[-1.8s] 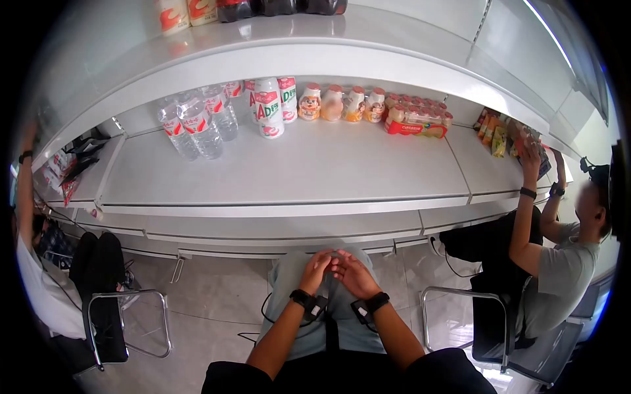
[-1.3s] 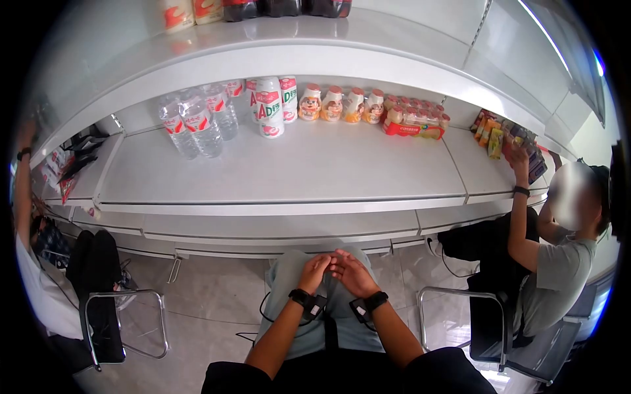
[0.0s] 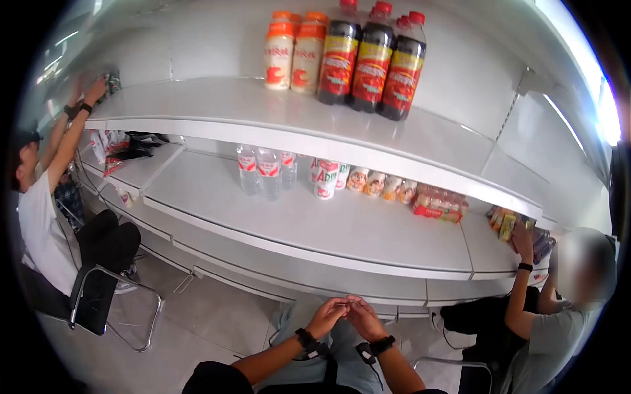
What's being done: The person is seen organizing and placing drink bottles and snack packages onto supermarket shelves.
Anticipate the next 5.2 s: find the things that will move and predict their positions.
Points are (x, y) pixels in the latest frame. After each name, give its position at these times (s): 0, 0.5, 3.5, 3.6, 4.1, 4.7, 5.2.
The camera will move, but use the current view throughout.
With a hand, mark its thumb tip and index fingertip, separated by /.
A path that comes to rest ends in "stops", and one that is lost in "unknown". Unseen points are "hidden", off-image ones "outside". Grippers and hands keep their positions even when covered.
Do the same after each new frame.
orange-capped milk drink bottle: (279, 54) (279, 54) hidden hidden hidden (230, 76) (361, 322)
left hand: (344, 308)/(348, 301) (221, 1)/outside unknown
right hand: (355, 303)/(349, 300) (318, 28)/(296, 14) unknown

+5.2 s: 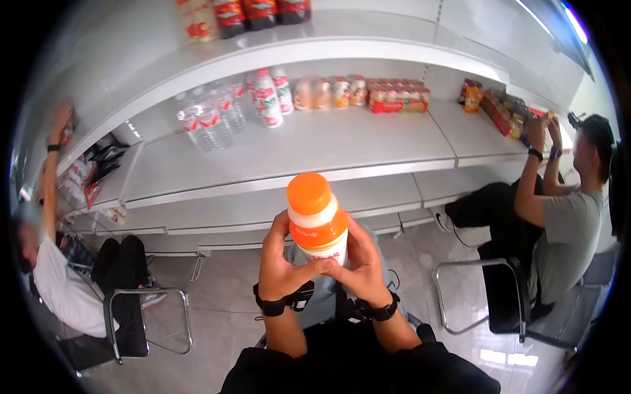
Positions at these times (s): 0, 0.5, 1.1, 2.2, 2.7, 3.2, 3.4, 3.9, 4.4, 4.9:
orange-capped milk drink bottle: (317, 225) (331, 206) (336, 199) (364, 173) (371, 112) (361, 97) (360, 99) (361, 94) stops
orange-capped milk drink bottle: (204, 22) (204, 22) (204, 22) (204, 22) (204, 22) (204, 22) (204, 22) (204, 22) (204, 22) outside
left hand: (333, 261)/(304, 210) (327, 245)/(321, 218) (341, 241)/(331, 210) (360, 209)/(346, 182) (366, 139)/(359, 118) (355, 115)/(345, 112) (354, 113)/(345, 111) (356, 123)/(351, 125) (152, 28)/(169, 44) outside/(175, 0)
right hand: (320, 269)/(340, 214) (342, 242)/(354, 207) (353, 234)/(362, 203) (374, 208)/(379, 188) (375, 138)/(384, 123) (369, 118)/(370, 118) (371, 117)/(370, 117) (371, 126)/(371, 124) (219, 136)/(206, 134) (180, 6)/(181, 1)

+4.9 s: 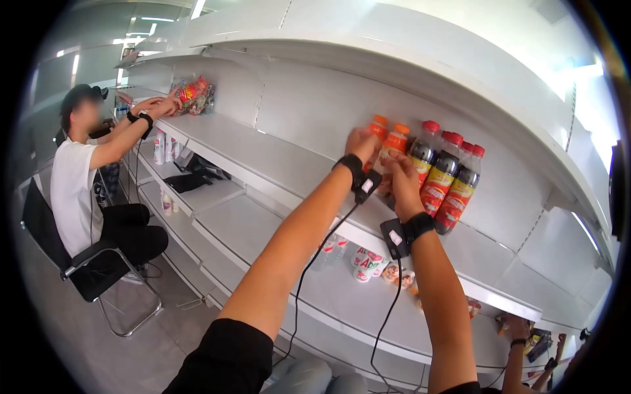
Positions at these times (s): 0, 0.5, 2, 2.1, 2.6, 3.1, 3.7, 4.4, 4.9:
orange-capped milk drink bottle: (392, 151) (392, 154) (412, 327) (413, 321) (415, 295) (420, 291) (418, 293) (418, 293) hidden
orange-capped milk drink bottle: hidden hidden (389, 157) (389, 157) (389, 157) (389, 157) (389, 157) (389, 157) (395, 141)
left hand: (378, 135)/(374, 132) (383, 167)/(381, 157) (403, 346)/(411, 321) (404, 338)/(410, 314) (403, 311)/(405, 296) (411, 301)/(405, 290) (407, 304)/(405, 291) (359, 89)/(358, 91) (377, 136)/(365, 131)
right hand: (390, 160)/(389, 153) (390, 164)/(386, 160) (415, 341)/(420, 327) (417, 335)/(424, 322) (410, 315)/(416, 311) (411, 311)/(417, 304) (411, 315)/(406, 314) (409, 138)/(401, 129) (385, 143)/(387, 139)

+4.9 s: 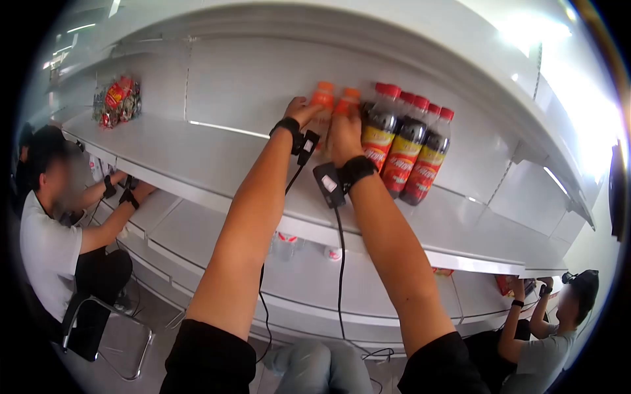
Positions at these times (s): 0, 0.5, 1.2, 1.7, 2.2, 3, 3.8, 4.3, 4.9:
orange-capped milk drink bottle: (320, 106) (314, 108) (311, 106) (304, 110) (298, 109) (291, 103) (294, 106) (289, 108) (334, 305)
orange-capped milk drink bottle: (346, 108) (337, 115) (332, 116) (328, 121) (326, 122) (312, 120) (321, 126) (324, 117) (374, 277)
left hand: (325, 106)/(309, 100) (323, 119)/(309, 108) (323, 117)/(317, 108) (318, 116)/(314, 108) (310, 110)/(306, 109) (303, 103)/(299, 107) (307, 105)/(302, 107) (303, 104)/(298, 107) (299, 304)/(320, 260)
right hand: (336, 113)/(337, 108) (322, 127)/(331, 120) (313, 135)/(334, 125) (317, 134)/(331, 131) (317, 133)/(329, 122) (304, 137)/(317, 125) (306, 139)/(329, 127) (306, 127)/(326, 121) (382, 341)/(397, 275)

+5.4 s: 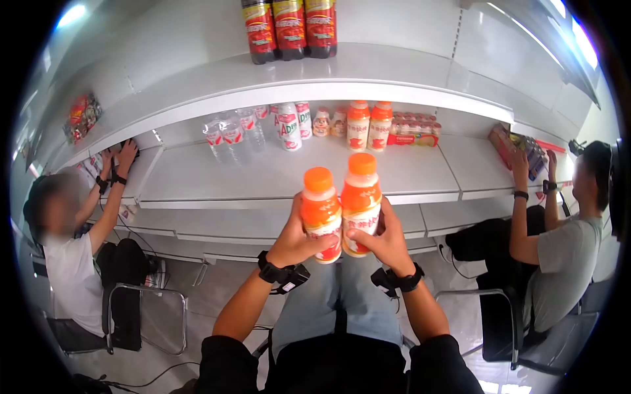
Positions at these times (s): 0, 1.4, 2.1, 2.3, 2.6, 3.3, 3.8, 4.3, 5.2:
orange-capped milk drink bottle: (321, 216) (327, 151) (331, 132) (335, 129) stops
orange-capped milk drink bottle: (361, 205) (392, 158) (388, 158) (388, 157) (384, 156) (316, 137) (311, 130) stops
left hand: (336, 237)/(322, 190) (326, 176)/(319, 159) (333, 143)/(324, 132) (337, 141)/(329, 131) (337, 142)/(330, 131) (317, 162)/(310, 146) (306, 146)/(301, 144) (308, 145)/(304, 146) (305, 190)/(311, 184)
right hand: (348, 233)/(364, 191) (382, 171)/(394, 154) (379, 176)/(390, 158) (378, 176)/(390, 158) (375, 175)/(384, 157) (317, 164)/(328, 150) (318, 159)/(322, 148) (318, 161)/(320, 149) (331, 184)/(324, 178)

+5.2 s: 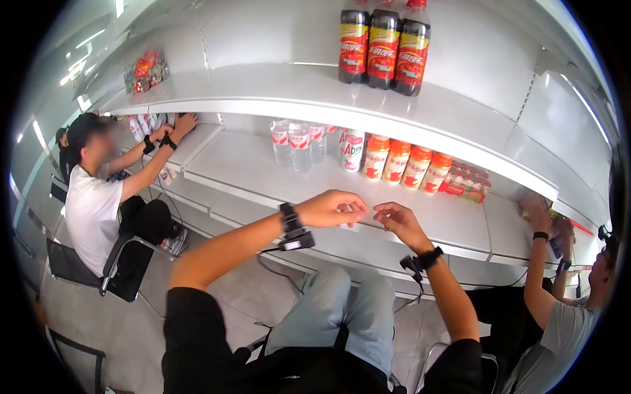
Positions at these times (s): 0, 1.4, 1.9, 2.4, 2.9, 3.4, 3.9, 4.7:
red-capped cola bottle: (412, 49) (409, 66) (414, 62) (527, 222) (483, 213) (484, 198) (482, 196) (488, 186)
left hand: (360, 217)/(365, 212) (351, 62)/(341, 56) (354, 64)/(346, 54) (401, 158)/(408, 136) (464, 240)/(470, 215) (469, 217)/(469, 205) (469, 204)/(464, 201) (375, 104)/(382, 95)
right hand: (382, 216)/(377, 208) (408, 64)/(411, 70) (400, 73)/(419, 71) (474, 269)/(494, 229) (468, 236)/(484, 218) (472, 218)/(483, 205) (475, 211)/(484, 203) (435, 195)/(436, 170)

